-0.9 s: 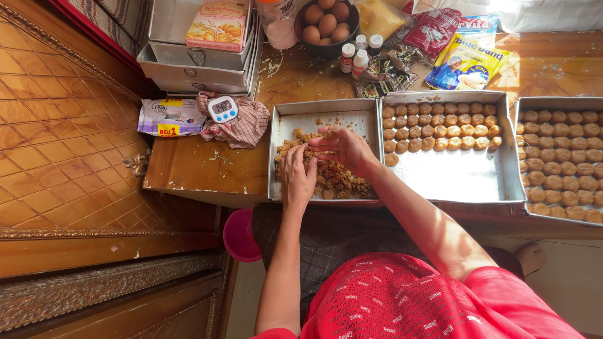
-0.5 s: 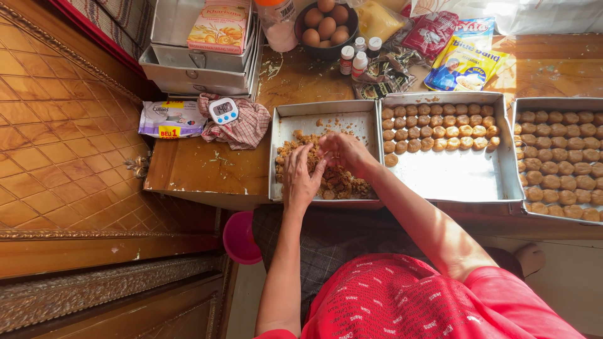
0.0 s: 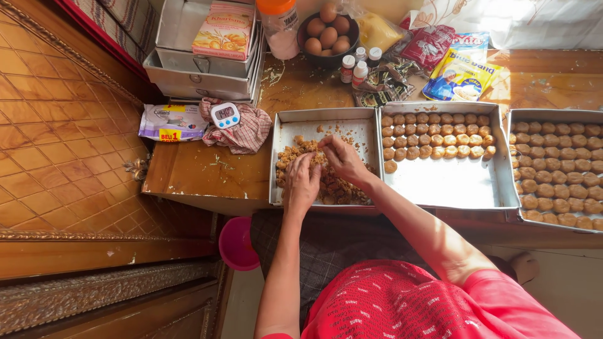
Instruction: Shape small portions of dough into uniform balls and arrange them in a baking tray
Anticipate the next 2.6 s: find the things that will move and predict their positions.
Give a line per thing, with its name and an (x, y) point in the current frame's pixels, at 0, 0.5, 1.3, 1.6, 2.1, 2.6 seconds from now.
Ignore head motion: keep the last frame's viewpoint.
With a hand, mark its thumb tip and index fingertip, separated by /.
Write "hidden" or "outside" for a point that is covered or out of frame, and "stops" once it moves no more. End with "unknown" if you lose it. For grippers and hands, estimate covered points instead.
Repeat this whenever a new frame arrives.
left hand: (319, 161)/(316, 153) (320, 151)/(324, 148) (316, 150)/(329, 159) (318, 153)/(326, 168) (318, 159)/(320, 152) (319, 156)/(320, 151)
right hand: (323, 147)/(318, 144) (315, 163)/(309, 139) (318, 162)/(314, 150) (321, 162)/(320, 157) (327, 154)/(330, 153) (329, 151)/(339, 160)

